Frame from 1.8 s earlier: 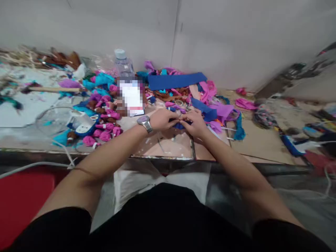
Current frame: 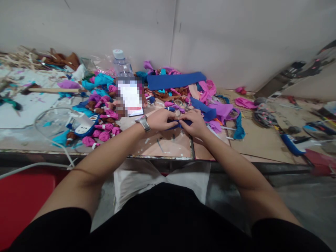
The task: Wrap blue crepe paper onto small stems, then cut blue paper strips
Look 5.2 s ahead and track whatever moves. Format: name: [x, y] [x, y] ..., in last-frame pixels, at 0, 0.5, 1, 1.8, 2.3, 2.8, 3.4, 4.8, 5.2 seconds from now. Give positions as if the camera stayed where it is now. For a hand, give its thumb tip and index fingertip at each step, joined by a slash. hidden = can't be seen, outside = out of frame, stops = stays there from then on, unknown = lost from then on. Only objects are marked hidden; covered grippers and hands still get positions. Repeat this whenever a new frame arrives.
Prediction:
small dark blue crepe paper piece: [178, 125] [176, 126] [176, 127] [171, 127] [171, 128] [171, 128] [171, 128] [176, 126] [178, 125]

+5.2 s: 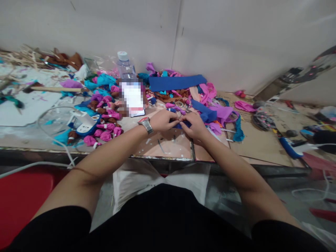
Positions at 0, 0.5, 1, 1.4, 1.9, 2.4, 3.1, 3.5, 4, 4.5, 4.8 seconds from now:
small dark blue crepe paper piece: [178, 126] [180, 125] [179, 124] [179, 124] [179, 125] [180, 123] [179, 122] [178, 118] [179, 123] stops
left hand: [179, 122]/[176, 125] [180, 124]/[180, 124] [177, 126]/[177, 124] [179, 122]/[176, 125] [178, 122]/[178, 124] [178, 122]/[178, 123] [177, 121]/[175, 125] [169, 116]/[170, 118] [178, 122]/[174, 123] [178, 124]/[174, 127] [180, 125]/[175, 129]

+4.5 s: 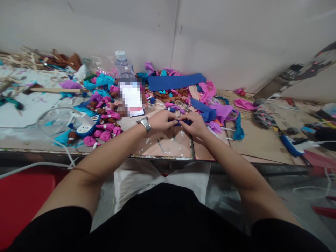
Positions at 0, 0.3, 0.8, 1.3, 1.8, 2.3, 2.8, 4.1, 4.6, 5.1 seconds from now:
left hand: [178, 123]/[174, 127] [179, 124]/[175, 128] [179, 125]/[177, 128] [179, 122]/[177, 127] [180, 121]/[173, 127] [180, 120]/[175, 125] [179, 120]/[177, 122] stops

